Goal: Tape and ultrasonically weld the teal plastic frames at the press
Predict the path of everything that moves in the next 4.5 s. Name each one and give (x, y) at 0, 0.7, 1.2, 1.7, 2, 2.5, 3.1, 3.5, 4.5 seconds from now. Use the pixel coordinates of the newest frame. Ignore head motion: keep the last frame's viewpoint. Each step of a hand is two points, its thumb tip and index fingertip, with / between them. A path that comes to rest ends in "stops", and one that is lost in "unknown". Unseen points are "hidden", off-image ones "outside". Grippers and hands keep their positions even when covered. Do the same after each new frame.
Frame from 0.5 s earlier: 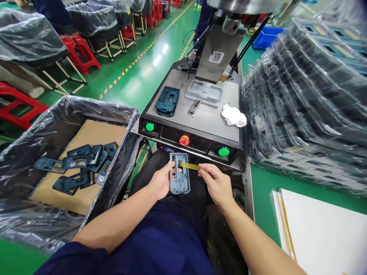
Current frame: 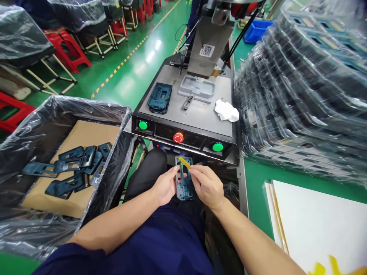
teal plastic frame: (184, 179) (184, 176) (183, 175) (177, 165) (189, 146) (204, 89) (198, 83) stops
yellow tape strip: (185, 163) (179, 167) (178, 168) (172, 164) (182, 147) (198, 93) (194, 88) (193, 89) (189, 85)
left hand: (178, 166)/(184, 167) (179, 168)/(184, 167) (177, 167)/(182, 164) (173, 166)/(174, 158) (167, 162)/(166, 152) (165, 163)/(167, 154) (164, 159)/(166, 153) (164, 158)/(166, 152) (161, 159)/(162, 151)
right hand: (193, 173)/(187, 171) (181, 182)/(176, 176) (178, 184)/(176, 173) (180, 181)/(187, 160) (194, 161)/(199, 139) (206, 101)/(214, 86) (205, 92)/(205, 87) (200, 88)/(202, 85) (206, 136)/(208, 141)

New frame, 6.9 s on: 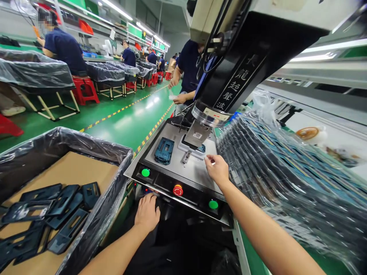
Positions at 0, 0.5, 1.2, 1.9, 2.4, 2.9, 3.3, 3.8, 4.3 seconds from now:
teal plastic frame: (194, 145) (192, 143) (191, 142) hidden hidden hidden (178, 232) (178, 232) (175, 228)
right hand: (205, 158)/(206, 157) (199, 149)/(199, 149) (203, 149)/(199, 152) unknown

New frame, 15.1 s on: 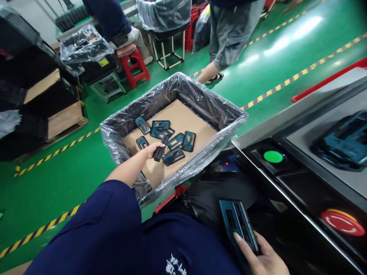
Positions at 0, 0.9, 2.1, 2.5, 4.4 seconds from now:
stack of teal plastic frames: (159, 153) (216, 198) (240, 239) (241, 236) (242, 236)
left hand: (165, 146)/(165, 147) (223, 203)/(231, 195) (194, 144)/(190, 140) (177, 161)/(173, 155) (181, 150)/(174, 137)

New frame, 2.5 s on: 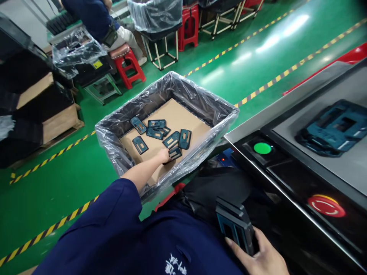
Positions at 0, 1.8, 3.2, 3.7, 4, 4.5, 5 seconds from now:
stack of teal plastic frames: (235, 226) (235, 226) (237, 253) (234, 260) (231, 274) (229, 271) (226, 234)
left hand: (173, 159)/(169, 154) (177, 148)/(169, 135) (247, 254)/(257, 238) (217, 259)/(238, 243) outside/(245, 245) (220, 242)/(225, 221) (216, 222)/(225, 221)
right hand: (231, 234)/(239, 226) (231, 234)/(238, 225) outside/(246, 257) outside/(302, 251) outside/(267, 247) outside/(250, 239) (239, 230)/(241, 206)

